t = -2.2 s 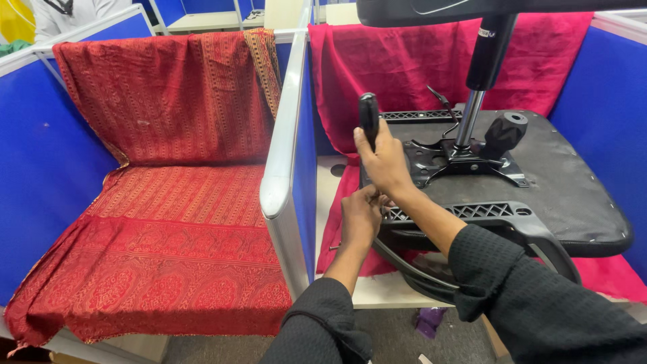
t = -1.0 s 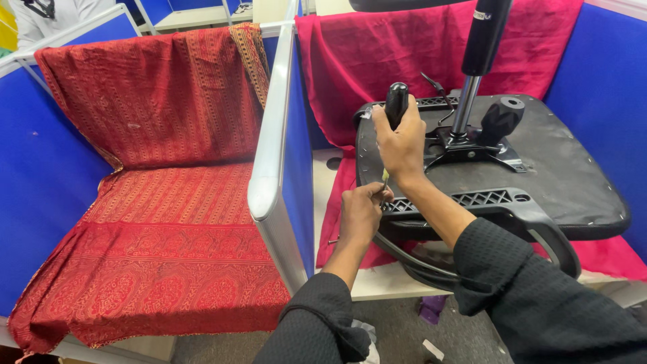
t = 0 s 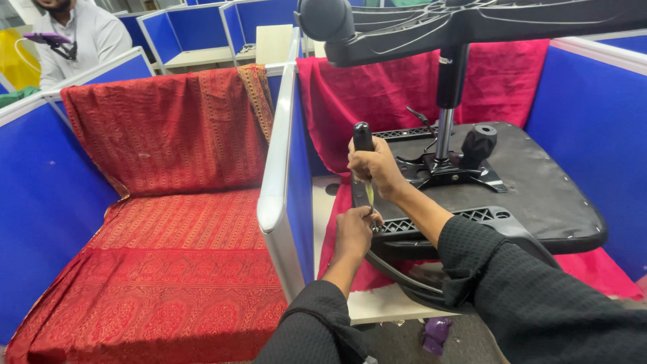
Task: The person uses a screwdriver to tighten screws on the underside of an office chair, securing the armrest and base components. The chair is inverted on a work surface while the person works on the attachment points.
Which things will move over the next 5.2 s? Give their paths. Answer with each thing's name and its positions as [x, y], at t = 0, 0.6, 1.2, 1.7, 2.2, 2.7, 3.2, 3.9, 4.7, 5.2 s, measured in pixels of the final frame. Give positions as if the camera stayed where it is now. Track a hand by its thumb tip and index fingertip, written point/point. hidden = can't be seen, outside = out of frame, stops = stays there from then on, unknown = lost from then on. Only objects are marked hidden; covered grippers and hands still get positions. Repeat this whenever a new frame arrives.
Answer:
right hand: [351, 161]/[356, 156] [347, 149]/[363, 156] [349, 138]/[357, 139] [349, 141]/[355, 142] [349, 138]/[359, 145] [341, 146]/[359, 154] [354, 134]/[364, 145] [349, 142]/[352, 143] [337, 139]/[344, 150] [349, 137]/[356, 150]

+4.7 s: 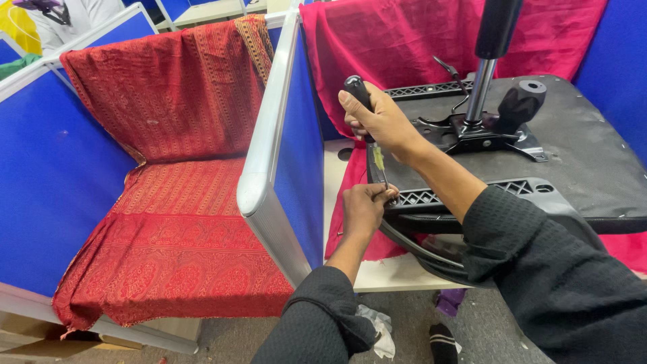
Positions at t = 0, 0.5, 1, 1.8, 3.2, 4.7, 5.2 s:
black-handled screwdriver: [370, 133] [377, 130] [376, 129] [376, 131] [402, 128] [391, 133] [383, 134]
left hand: [391, 188]/[393, 186] [388, 187]/[393, 187] [387, 188]/[391, 189] [391, 189]/[392, 184] [392, 216]/[392, 186] [385, 189]/[391, 186] [389, 188]/[396, 177]
right hand: [341, 92]/[351, 106] [356, 89]/[364, 105] [364, 86]/[363, 108] [348, 101]/[356, 108] [385, 80]/[397, 85] [368, 89]/[384, 89] [358, 93]/[373, 94]

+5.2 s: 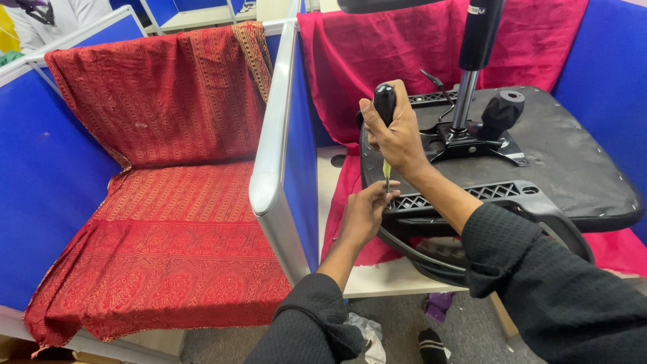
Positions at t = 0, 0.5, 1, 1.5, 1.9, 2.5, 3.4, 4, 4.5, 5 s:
black-handled screwdriver: [386, 142] [384, 140] [373, 142] [377, 140] [372, 142] [371, 138] [380, 137] [384, 138] [376, 143] [386, 140]
left hand: [390, 194]/[396, 184] [384, 194]/[392, 196] [381, 192]/[390, 195] [383, 194]/[390, 194] [385, 193]/[391, 194] [385, 192]/[390, 194] [384, 193]/[392, 198] [386, 193]/[393, 200] [381, 196]/[389, 201] [391, 192]/[397, 197]
right hand: [363, 102]/[377, 104] [360, 103]/[370, 108] [346, 126]/[367, 130] [357, 122]/[368, 127] [348, 120]/[357, 132] [351, 116]/[360, 124] [357, 112]/[361, 120] [363, 114]/[373, 131] [355, 122]/[361, 132] [358, 113]/[368, 120]

